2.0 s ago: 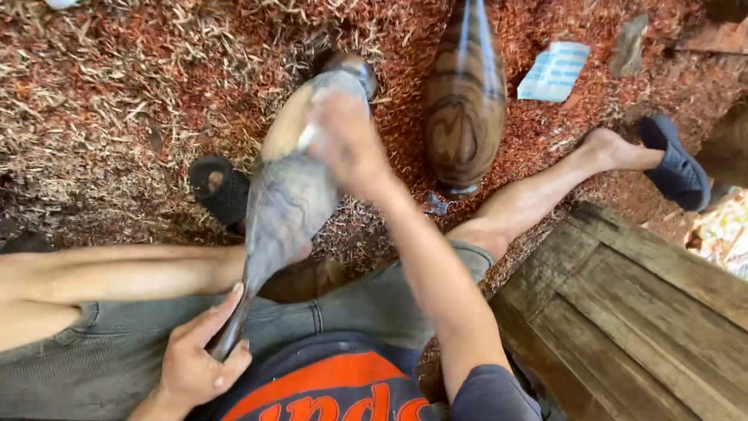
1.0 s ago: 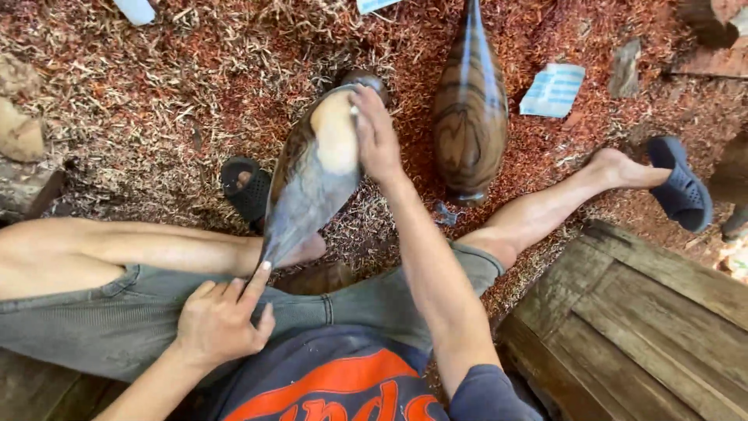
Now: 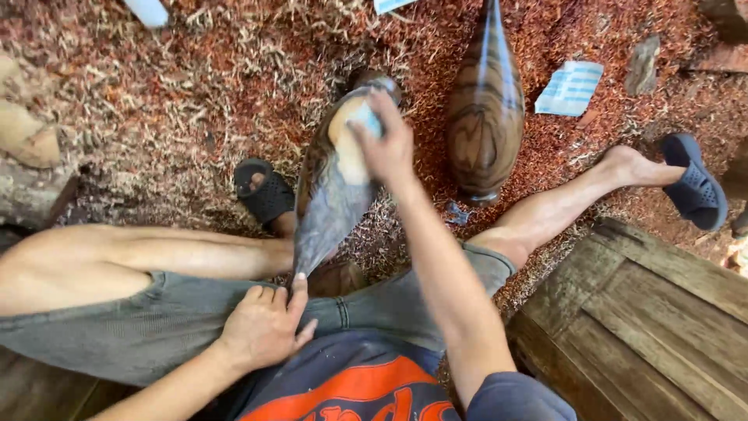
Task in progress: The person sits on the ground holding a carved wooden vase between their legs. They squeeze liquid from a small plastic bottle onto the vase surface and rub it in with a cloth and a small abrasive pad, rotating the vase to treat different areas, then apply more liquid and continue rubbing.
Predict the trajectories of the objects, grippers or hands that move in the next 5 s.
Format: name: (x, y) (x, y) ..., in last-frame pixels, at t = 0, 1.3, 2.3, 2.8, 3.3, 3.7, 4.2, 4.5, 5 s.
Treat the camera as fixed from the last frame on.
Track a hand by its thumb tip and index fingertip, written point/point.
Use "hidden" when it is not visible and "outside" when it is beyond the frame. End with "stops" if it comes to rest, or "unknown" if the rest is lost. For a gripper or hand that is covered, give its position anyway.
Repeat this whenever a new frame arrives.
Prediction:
blue and white sandpaper piece: (367, 120) (359, 116) (373, 113) (377, 125) (361, 133) (345, 111) (349, 113) (337, 159) (358, 138)
left hand: (311, 320)/(298, 277) (302, 314)/(296, 278) (303, 313)/(297, 277) (303, 314)/(296, 279) (303, 313)/(295, 277) (300, 316)/(297, 282) stops
right hand: (340, 150)/(358, 111) (354, 133)/(348, 115) (367, 132)/(367, 109) (373, 142)/(370, 122) (359, 147)/(357, 128) (335, 136)/(332, 112) (343, 132)/(340, 110) (340, 177)/(332, 162) (354, 154)/(351, 135)

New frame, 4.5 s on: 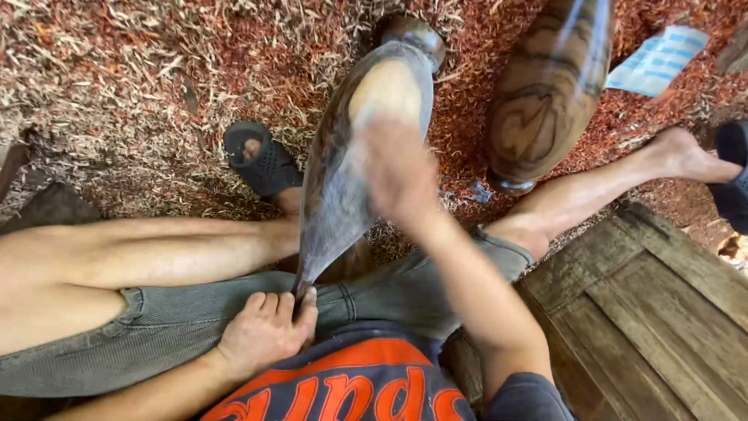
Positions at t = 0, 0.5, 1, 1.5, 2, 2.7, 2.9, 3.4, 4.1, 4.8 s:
dull gray wooden vase with pale patch: (353, 158) (351, 166) (352, 165) (350, 168) (352, 169) (353, 158) (347, 165) (359, 170) (367, 187) (398, 185)
blue and white sandpaper piece: (362, 154) (390, 124) (398, 115) (381, 108) (390, 101) (330, 233) (370, 155) (393, 121) (360, 102) (383, 110)
left hand: (304, 324)/(307, 294) (308, 325)/(308, 297) (308, 325)/(308, 297) (307, 327)/(307, 298) (306, 328)/(306, 298) (303, 319)/(302, 293) (303, 319)/(302, 294) (407, 297)/(437, 250) (404, 138)/(409, 98) (421, 157)/(436, 131)
right hand: (364, 176)/(356, 159) (381, 144)/(381, 121) (394, 142)/(397, 117) (372, 124)/(373, 98) (381, 115)/(377, 94) (334, 254)/(320, 244) (369, 173)/(367, 150) (385, 139)/(388, 117) (313, 293)/(302, 288) (386, 288)/(395, 257)

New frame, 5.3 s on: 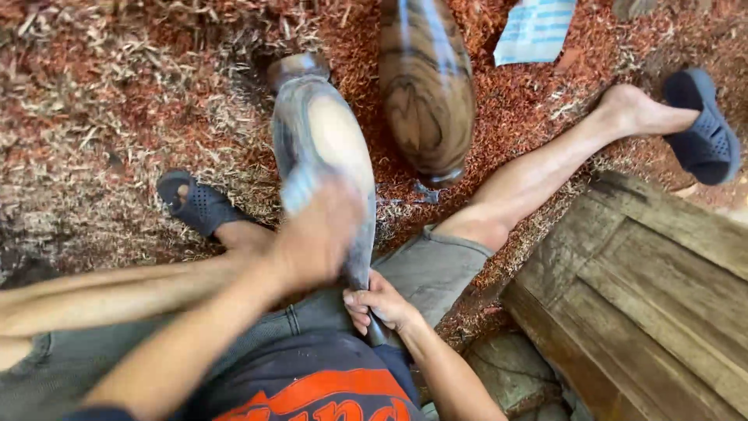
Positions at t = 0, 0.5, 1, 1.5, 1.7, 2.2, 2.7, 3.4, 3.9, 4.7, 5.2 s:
dull gray wooden vase with pale patch: (331, 178) (334, 176) (332, 173) (334, 171) (340, 175) (337, 165) (339, 176) (319, 181) stops
blue and white sandpaper piece: (304, 187) (330, 230) (333, 249) (340, 249) (281, 92) (280, 92) (292, 106) (334, 193) (290, 109) (320, 231) (324, 200)
left hand: (338, 215)/(352, 193) (358, 251)/(376, 219) (356, 271)/(379, 247) (356, 282)/(376, 256) (335, 134)/(343, 115) (327, 140)/(338, 113) (338, 167)/(349, 141) (333, 221)/(352, 201) (332, 178)/(336, 159) (333, 263)/(357, 240) (336, 242)/(348, 220)
right hand: (347, 297)/(346, 280) (357, 300)/(350, 286) (362, 296)/(355, 287) (362, 298)/(362, 292) (364, 296)/(347, 277) (363, 293)/(347, 276) (359, 299)/(351, 286) (334, 298)/(332, 283) (332, 298)/(331, 276) (333, 298)/(333, 284) (328, 297)/(331, 274)

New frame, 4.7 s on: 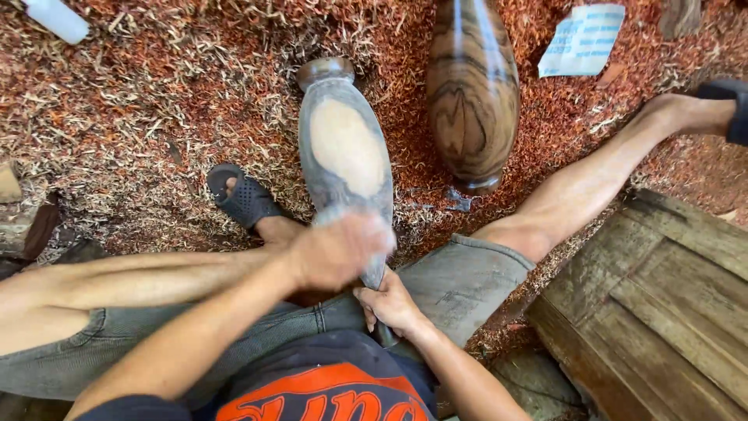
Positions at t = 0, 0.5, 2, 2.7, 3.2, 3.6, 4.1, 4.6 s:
blue and white sandpaper piece: (345, 219) (348, 189) (316, 90) (364, 208) (348, 230) (343, 213) (302, 127) (273, 81)
small plastic squeeze bottle: (56, 18) (56, 18) (56, 18) (56, 18) (56, 18) (56, 18) (56, 18) outside
left hand: (357, 251)/(381, 227) (361, 228)/(373, 208) (338, 133)/(347, 103) (372, 254)/(388, 223) (364, 257)/(383, 234) (366, 232)/(380, 212) (303, 111)/(320, 102) (97, 1)/(68, 18)
right hand: (356, 288)/(356, 275) (351, 286)/(354, 264) (357, 283)/(359, 262) (351, 283)/(355, 263) (355, 283)/(358, 268) (357, 279)/(359, 258) (395, 267)/(397, 250) outside

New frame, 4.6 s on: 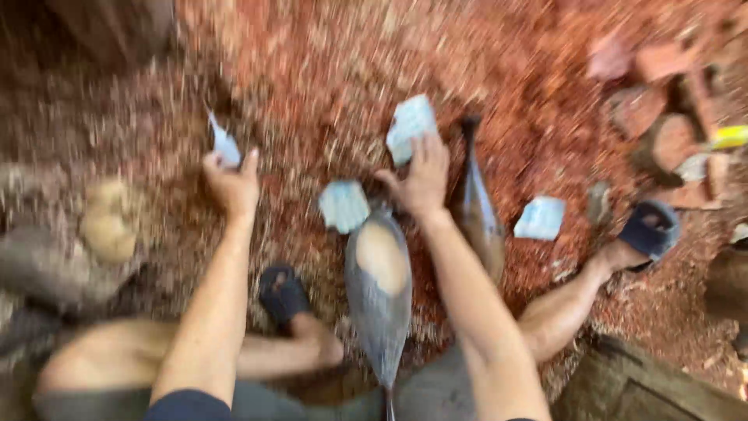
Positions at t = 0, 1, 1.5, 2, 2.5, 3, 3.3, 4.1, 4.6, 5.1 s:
blue and white abrasive pad: (411, 126) (422, 285) (430, 284) (438, 286) (439, 282) (435, 279) (435, 270) (391, 287) (423, 270) (417, 261)
small plastic squeeze bottle: (226, 147) (306, 271) (333, 275) (366, 305) (376, 302) (379, 284) (375, 302) (309, 279) (337, 289) (338, 284)
left hand: (250, 158)/(228, 163) (311, 267)/(305, 239) (338, 282)/(334, 255) (358, 320)/(358, 290) (363, 319)/(361, 288) (366, 299)/(363, 272) (364, 316)/(362, 288) (310, 297)/(296, 266) (346, 307)/(341, 279) (345, 298)/(337, 272)
right hand: (379, 174)/(411, 137) (429, 280)/(432, 271) (417, 287)/(421, 280) (437, 292)/(427, 278) (433, 290)/(424, 272) (430, 288)/(421, 270) (429, 277)/(419, 258) (375, 328)/(363, 303) (440, 272)/(426, 261) (423, 279)/(411, 253)

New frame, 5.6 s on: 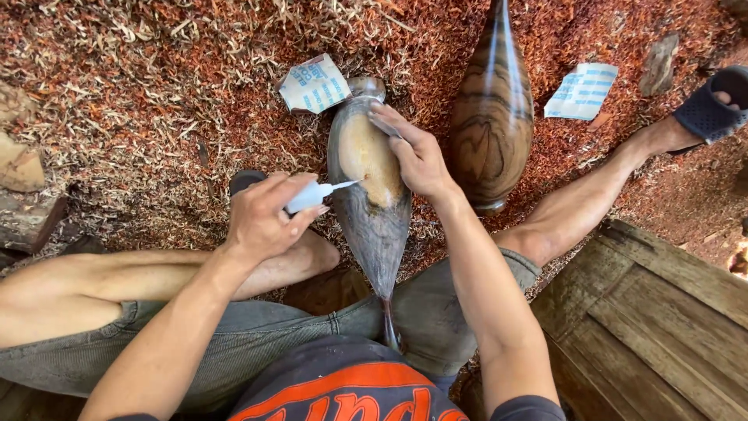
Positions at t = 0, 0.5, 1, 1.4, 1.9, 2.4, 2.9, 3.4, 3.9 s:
blue and white abrasive pad: (385, 124) (372, 130) (404, 138) (411, 148) (390, 139) (384, 152) (386, 160) (397, 179) (367, 142)
small plastic squeeze bottle: (306, 196) (207, 201) (300, 205) (324, 156) (298, 186) (215, 199) (209, 212) (269, 218) (250, 212)
left hand: (317, 208)/(307, 174) (231, 211)/(202, 176) (313, 219)/(306, 183) (333, 177)/(332, 144) (306, 203)/(309, 166) (244, 213)/(223, 174) (237, 223)/(216, 185) (288, 234)/(282, 193) (275, 234)/(261, 193)
right hand: (392, 142)/(370, 118) (379, 166)/(363, 144) (413, 141)/(394, 135) (421, 150)/(397, 138) (395, 166)/(377, 146) (387, 187)/(373, 165) (393, 196)/(378, 176) (397, 209)/(385, 186) (358, 182)/(349, 161)

